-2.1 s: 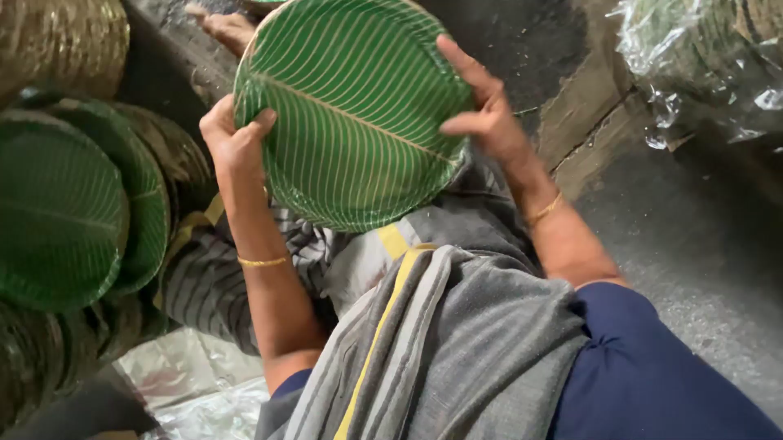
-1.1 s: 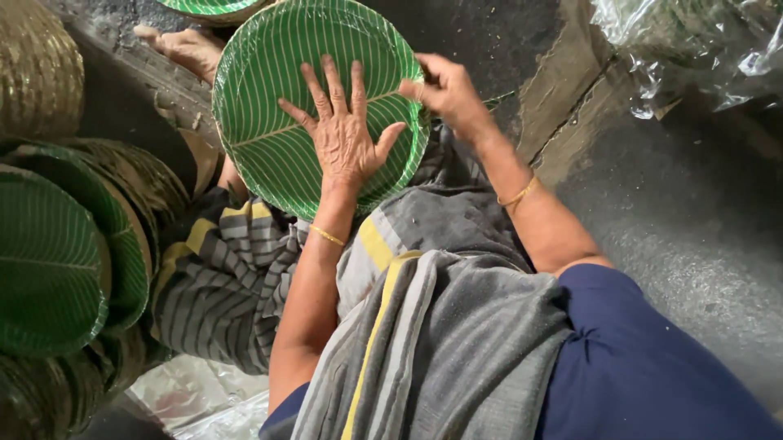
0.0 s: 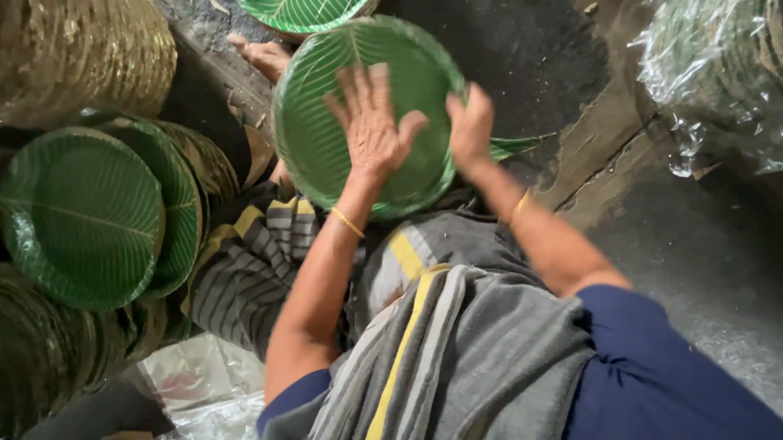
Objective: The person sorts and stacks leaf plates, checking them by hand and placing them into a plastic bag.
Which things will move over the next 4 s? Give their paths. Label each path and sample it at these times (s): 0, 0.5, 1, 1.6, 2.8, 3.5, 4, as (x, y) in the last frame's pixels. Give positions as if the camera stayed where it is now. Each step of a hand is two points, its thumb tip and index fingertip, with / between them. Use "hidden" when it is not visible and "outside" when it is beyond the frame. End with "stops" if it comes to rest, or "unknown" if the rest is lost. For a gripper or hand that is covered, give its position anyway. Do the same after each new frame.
stack of green leaf plates: (369, 117) (393, 118) (516, 103) (523, 112) (528, 100) (536, 114) (505, 109)
green leaf plate: (306, 10) (306, 10) outside outside hidden hidden hidden
green leaf plate: hidden hidden hidden outside outside (536, 117) (503, 111)
left hand: (429, 132)/(396, 79) (459, 176)/(446, 97) (357, 39)/(345, 16) outside outside (453, 93)/(468, 41) (293, 13)/(283, 17)
right hand: (449, 97)/(458, 97) (454, 85)/(452, 62) (560, 146)/(563, 132) (563, 152)/(567, 134) (631, 133)/(603, 123) (622, 152)/(599, 131) (600, 144)/(575, 130)

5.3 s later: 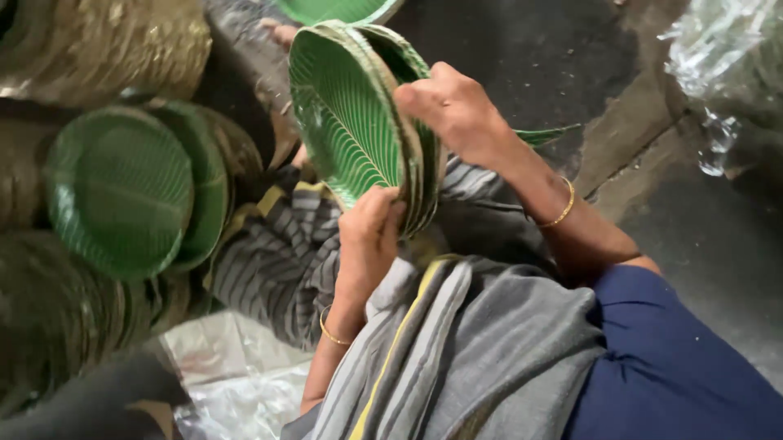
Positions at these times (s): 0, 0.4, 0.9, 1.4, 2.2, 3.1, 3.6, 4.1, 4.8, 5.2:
stack of green leaf plates: (367, 128) (346, 133) (318, 137) (318, 144) (321, 143) (325, 132) (316, 144) (363, 125) (416, 113) (419, 112)
left hand: (403, 208)/(400, 201) (313, 215)/(311, 213) (361, 191)/(346, 189) (352, 200)/(340, 206) (366, 192)/(352, 197) (367, 192)/(356, 194) (357, 194)/(308, 164) (280, 236)/(250, 188) (341, 167)/(343, 139) (352, 123)/(347, 110)
right hand: (402, 101)/(418, 113) (337, 144)/(353, 105) (330, 131)/(329, 100) (355, 205)/(323, 108) (342, 165)/(330, 106) (342, 164)/(330, 102) (354, 206)/(324, 112) (438, 106)/(415, 35) (508, 44)/(485, 31) (477, 95)/(480, 67)

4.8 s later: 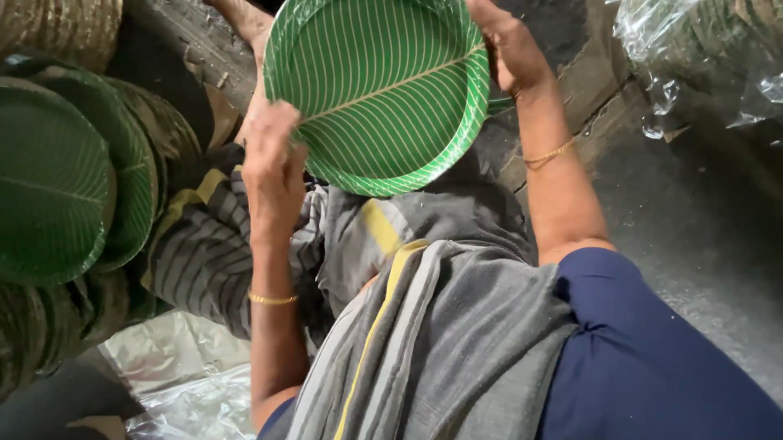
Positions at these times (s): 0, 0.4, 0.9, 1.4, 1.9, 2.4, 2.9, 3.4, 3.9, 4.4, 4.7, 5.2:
stack of green leaf plates: (377, 88) (380, 88) (399, 80) (402, 75) (368, 92) (381, 98) (393, 73) (377, 69) (381, 101) (401, 79) (363, 136) (388, 123)
left hand: (299, 151)/(298, 119) (309, 102)/(303, 88) (310, 26)/(313, 23) (331, 111)/(324, 108) (305, 96)/(301, 90) (303, 62)/(294, 64) (289, 86)/(321, 114) (300, 44)/(296, 47) (303, 50)/(308, 50) (324, 116)/(319, 109) (306, 99)/(296, 85) (334, 94)/(347, 96)
right hand: (469, 9)/outside (440, 68)/(441, 38) (348, 124)/(360, 40) (355, 130)/(349, 59) (349, 172)/(325, 97) (329, 171)/(318, 82) (336, 133)/(333, 46) (361, 145)/(334, 71) (340, 180)/(315, 117) (337, 128)/(344, 48) (354, 220)/(313, 153) (361, 160)/(346, 84)

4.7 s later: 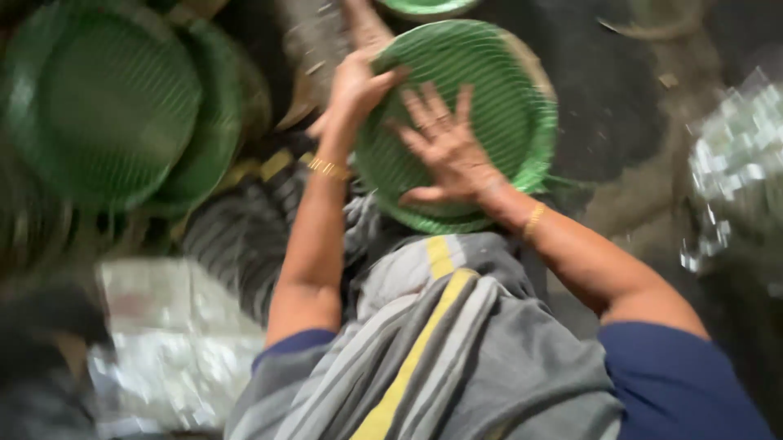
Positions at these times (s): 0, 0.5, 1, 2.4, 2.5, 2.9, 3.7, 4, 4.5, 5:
stack of green leaf plates: (455, 126) (462, 136) (451, 122) (431, 115) stops
clear plastic bag: hidden (166, 354) (166, 354) (176, 356) (139, 403) (201, 298) (228, 247) (234, 230) (271, 171) (284, 121)
left hand: (403, 69)/(395, 52) (431, 77)/(434, 84) (431, 56)/(421, 64) (177, 368)/(182, 365) (169, 371)/(168, 367) (332, 265)/(306, 244) (326, 247)/(317, 224) (291, 229)/(289, 235) (193, 346)/(183, 348) (417, 134)/(397, 121)
right hand: (403, 201)/(393, 122) (430, 148)/(450, 72) (437, 155)/(429, 70) (414, 107)/(448, 22) (366, 152)/(377, 72) (282, 231)/(266, 206) (301, 203)/(317, 195) (303, 198)/(320, 198) (406, 94)/(401, 101) (401, 115)/(410, 131)

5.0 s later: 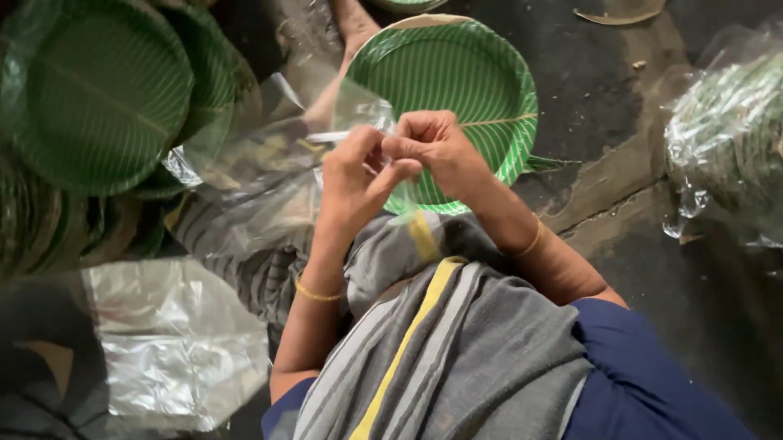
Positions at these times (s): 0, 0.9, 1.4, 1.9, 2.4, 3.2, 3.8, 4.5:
stack of green leaf plates: (440, 115) (440, 115) (440, 115) (440, 115) (440, 115) (442, 167) (494, 105) (683, 115)
clear plastic bag: (288, 159) (389, 103) (398, 83) outside (365, 34) (410, 130) (462, 125) (646, 111)
left hand: (407, 158)/(387, 148) (358, 98)/(339, 65) (310, 120)/(315, 96) (251, 42)/(248, 50) (289, 143)/(289, 127) (337, 209)/(324, 205) (355, 139)/(326, 146) (293, 195)/(295, 199)
right hand: (391, 142)/(400, 155) (451, 105)/(472, 57) (505, 63)/(506, 59) (466, 33)/(471, 21) (463, 93)/(444, 70) (520, 141)/(521, 137) (602, 142)/(599, 141) outside

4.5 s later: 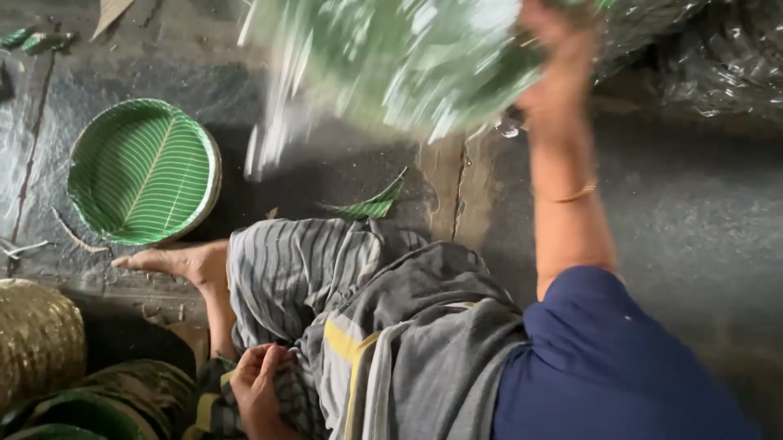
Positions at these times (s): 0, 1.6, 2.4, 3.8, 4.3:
small stack of green leaf plates: hidden (254, 288) (281, 269) (278, 202) (377, 100)
green leaf plate: (142, 172) (142, 172) (142, 172) (142, 172) (143, 154)
left hand: (271, 348)/(276, 348) (293, 284)/(291, 289) (196, 397)/(174, 383) (342, 214)/(282, 194) (230, 183)/(207, 182)
right hand: (585, 34)/(545, 3) (258, 292)/(210, 243) (398, 92)/(372, 53) (341, 198)/(325, 163) (436, 140)/(424, 110)

